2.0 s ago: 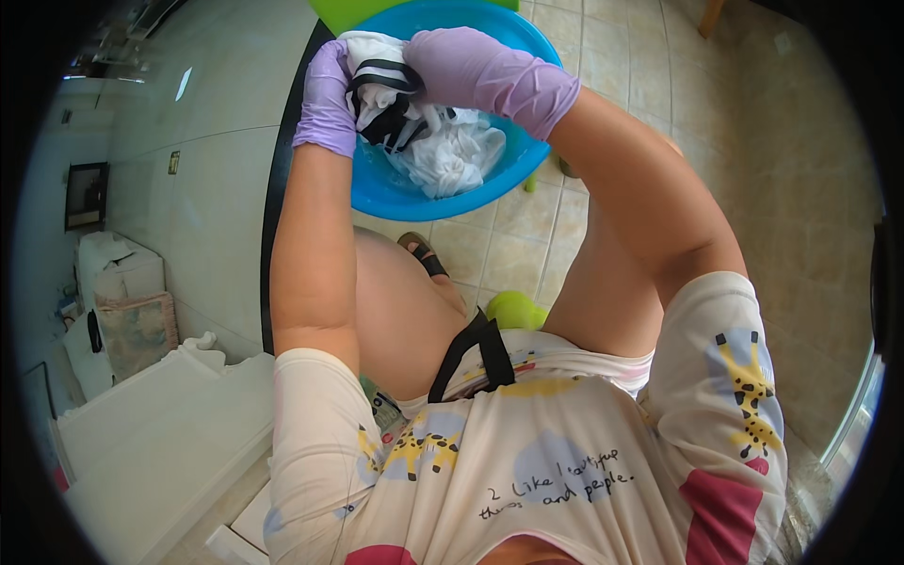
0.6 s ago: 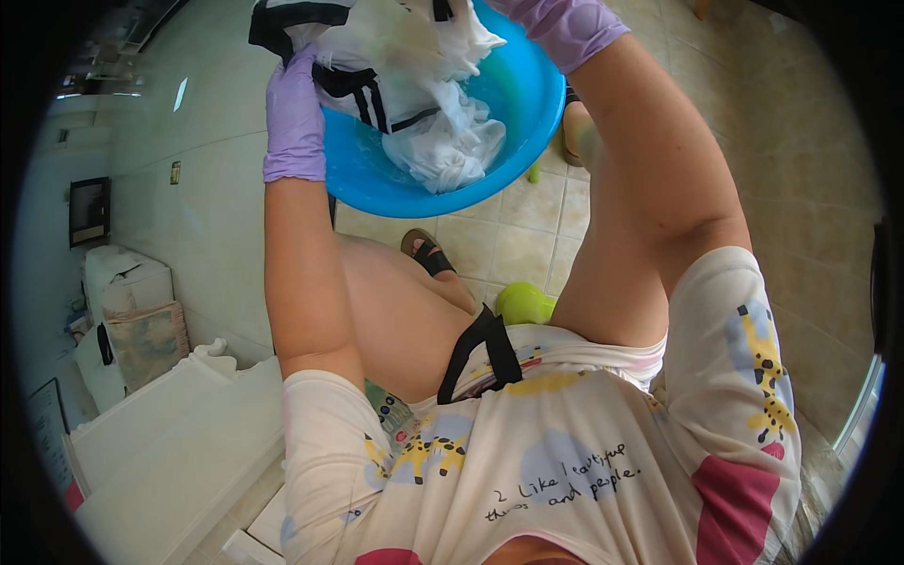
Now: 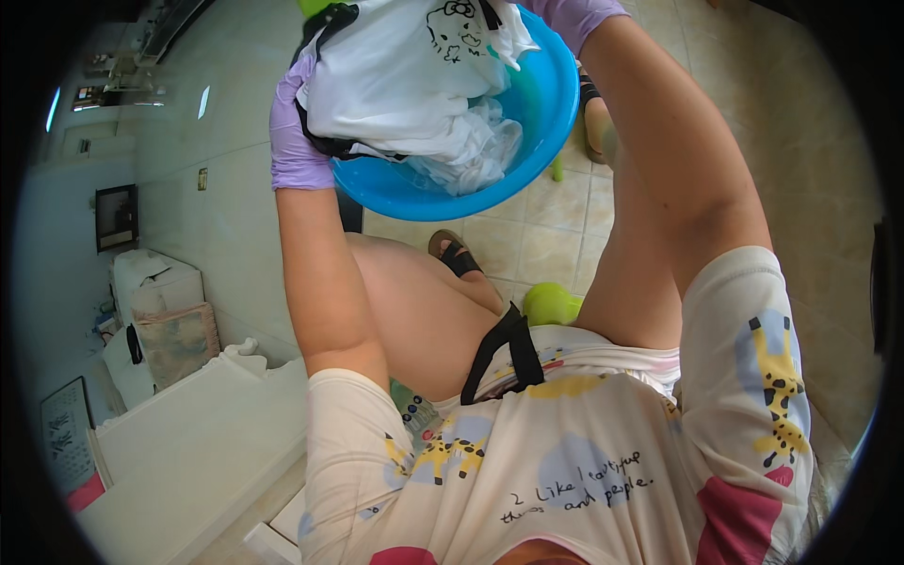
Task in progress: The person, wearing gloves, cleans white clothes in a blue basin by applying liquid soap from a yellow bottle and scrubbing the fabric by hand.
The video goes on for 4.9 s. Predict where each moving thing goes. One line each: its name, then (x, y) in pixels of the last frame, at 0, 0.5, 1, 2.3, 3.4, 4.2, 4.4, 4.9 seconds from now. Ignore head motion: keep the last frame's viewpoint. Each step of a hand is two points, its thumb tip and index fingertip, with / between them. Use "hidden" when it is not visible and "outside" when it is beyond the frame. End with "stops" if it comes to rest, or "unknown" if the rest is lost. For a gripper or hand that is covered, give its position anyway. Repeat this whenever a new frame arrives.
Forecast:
white T-shirt with black trim and cartoon print: (403, 78) (401, 83) (406, 94) (414, 58) (418, 53) (389, 94) (408, 71) (430, 68)
left hand: (302, 63)/(329, 46) (322, 62)/(346, 30) (306, 89)/(317, 81) (306, 82)/(308, 76) (285, 80)/(297, 73) (270, 61)/(291, 47) (273, 58)/(289, 38) (360, 94)/(364, 85)
right hand: outside outside (461, 15)/(461, 5) outside outside (398, 71)/(402, 47) (419, 25)/(414, 23) outside

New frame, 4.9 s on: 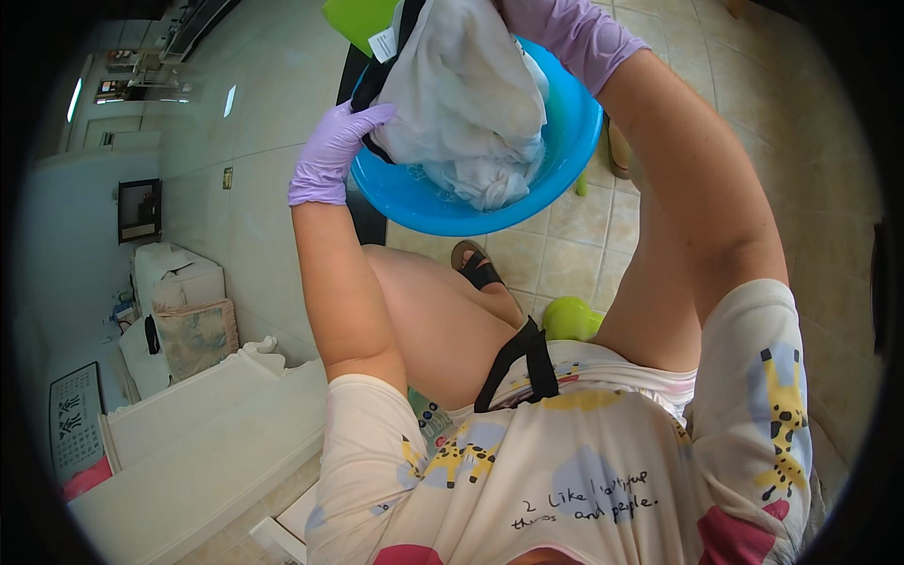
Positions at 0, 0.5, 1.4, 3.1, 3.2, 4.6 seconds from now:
white T-shirt with black trim and cartoon print: (455, 85) (427, 73) (404, 74) (457, 103) (466, 94) (445, 100)
left hand: (385, 109)/(390, 98) (252, 74)/(285, 51) (204, 96)/(236, 66) (428, 100)/(425, 93) (464, 125)/(454, 110) (355, 92)/(362, 98)
right hand: outside outside outside (509, 87)/(497, 78) (501, 74)/(494, 71) (498, 81)/(504, 78)

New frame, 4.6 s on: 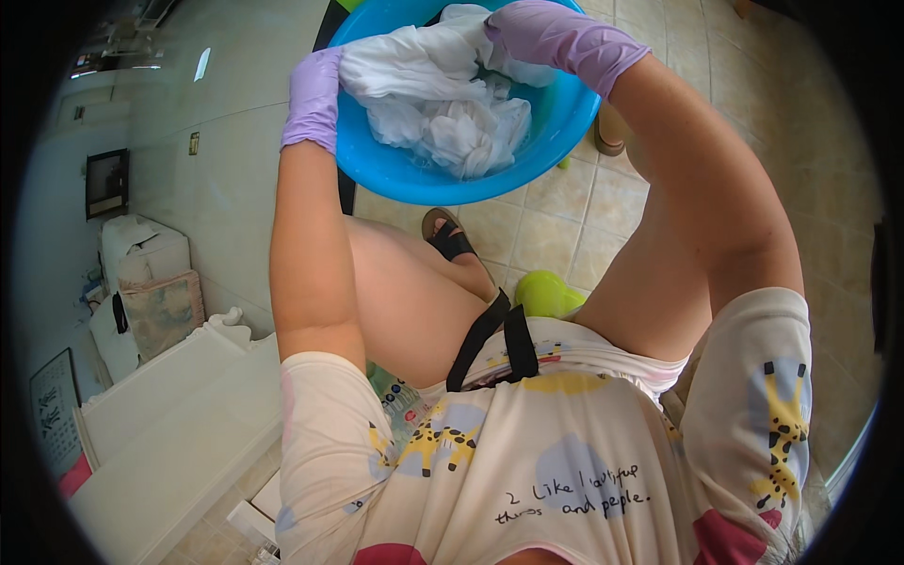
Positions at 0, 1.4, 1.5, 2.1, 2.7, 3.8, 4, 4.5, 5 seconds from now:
white T-shirt with black trim and cartoon print: (431, 59) (414, 29) (410, 29) (393, 33) (400, 50) (331, 19) outside (296, 7) (371, 7)
left hand: (333, 47)/(340, 54) (304, 0)/outside outside (269, 22)/(274, 9) outside unknown
right hand: (493, 43)/(498, 41) (433, 75)/(449, 49) (424, 60)/(436, 44) outside (374, 11)/(379, 6) outside outside outside unknown

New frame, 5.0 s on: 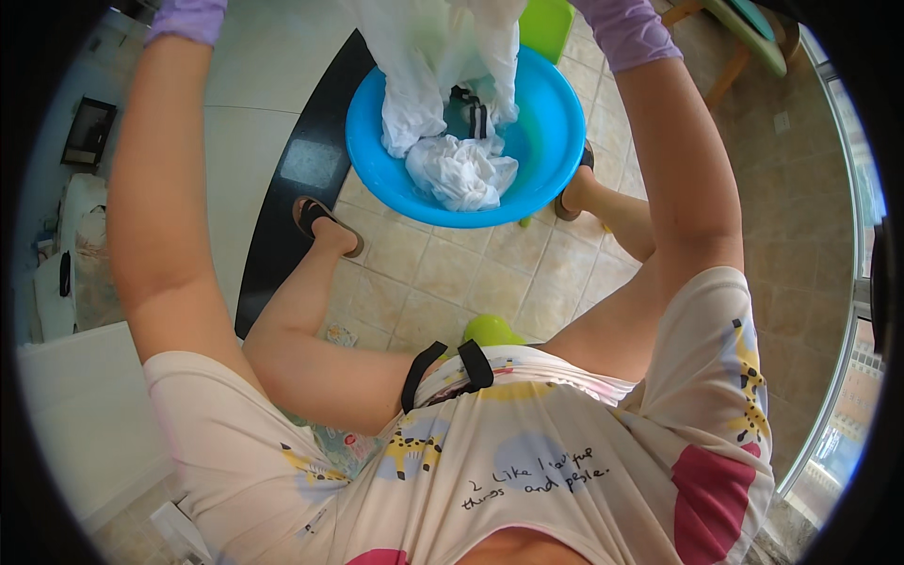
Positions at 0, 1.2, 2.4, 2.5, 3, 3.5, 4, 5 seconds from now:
white T-shirt with black trim and cartoon print: (441, 49) (446, 152) (452, 146) (452, 143) (500, 117) (496, 102) (505, 92) outside
right hand: outside (515, 188)/(522, 186) (559, 102)/(549, 101) (564, 99)/(553, 98) (540, 68)/(526, 73) (526, 27)/(504, 23) outside unknown

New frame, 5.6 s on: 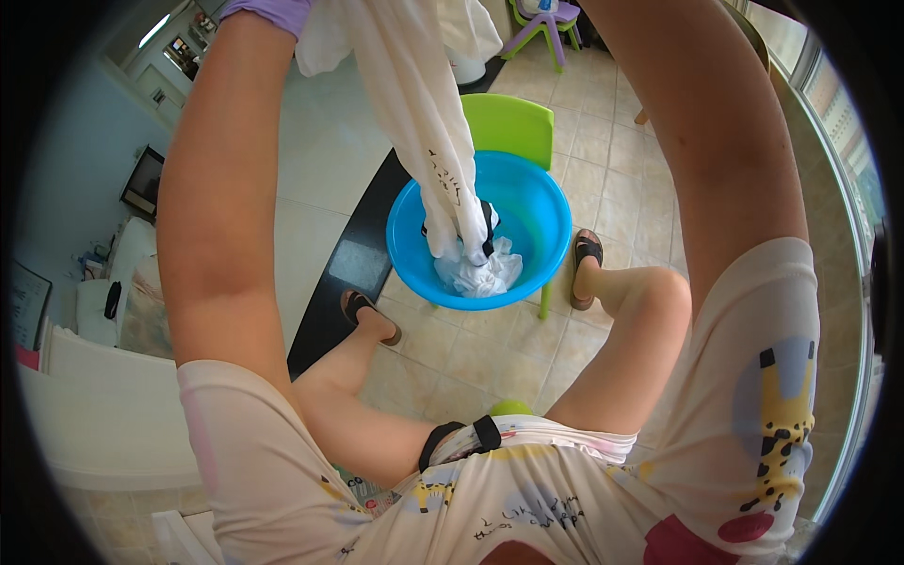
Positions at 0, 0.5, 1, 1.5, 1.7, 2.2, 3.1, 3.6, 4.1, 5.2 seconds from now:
white T-shirt with black trim and cartoon print: (421, 106) (467, 147) (486, 167) (484, 204) (468, 209) (481, 189) (479, 217) (482, 250) (484, 255) (478, 237)
left hand: outside (423, 119)/(428, 113) (454, 174)/(452, 154) (415, 132)/(427, 131) (406, 128)/(420, 131) (428, 191)/(427, 186) (410, 200)/(409, 190) (420, 267)/(442, 255) (416, 268)/(441, 260) (471, 292)/(486, 261)
right hand: outside (426, 6)/(436, 17) (442, 42)/(451, 51) (475, 198)/(481, 171) (485, 251)/(491, 231) (524, 140)/(519, 136) (534, 159)/(525, 150) (531, 249)/(532, 240) (492, 234)/(491, 227) (501, 290)/(505, 281)

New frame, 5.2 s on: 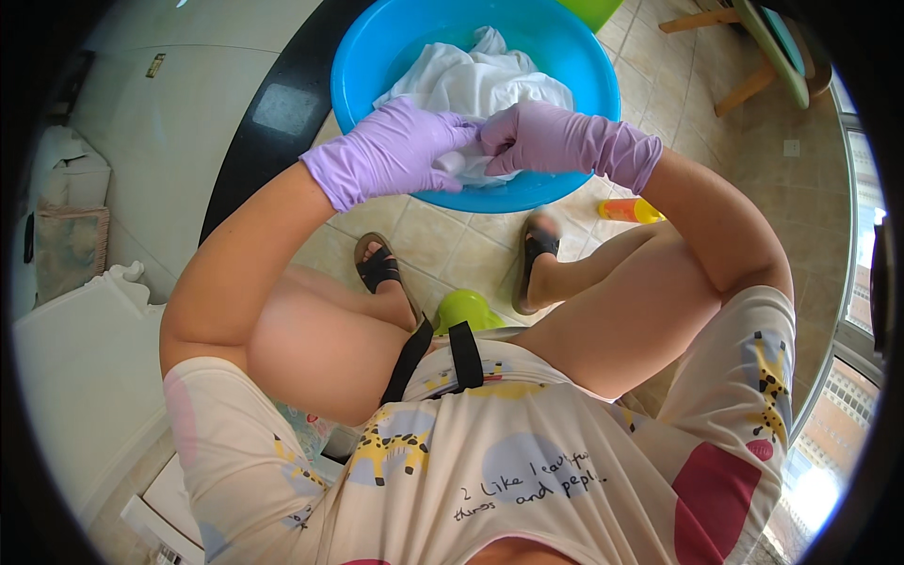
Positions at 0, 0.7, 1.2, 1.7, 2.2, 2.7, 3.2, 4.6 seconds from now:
white T-shirt with black trim and cartoon print: (473, 90) (502, 93) (505, 94) (505, 114) (459, 49) (460, 35) outside outside
left hand: (450, 170)/(480, 127) (453, 149)/(476, 144) (457, 145)/(476, 134) (471, 115)/(476, 107) outside outside outside outside
right hand: (496, 174)/(501, 162) (518, 26)/(512, 14) (524, 15)/outside (488, 73)/(483, 39) (510, 12)/outside (514, 45)/(518, 38) outside unknown

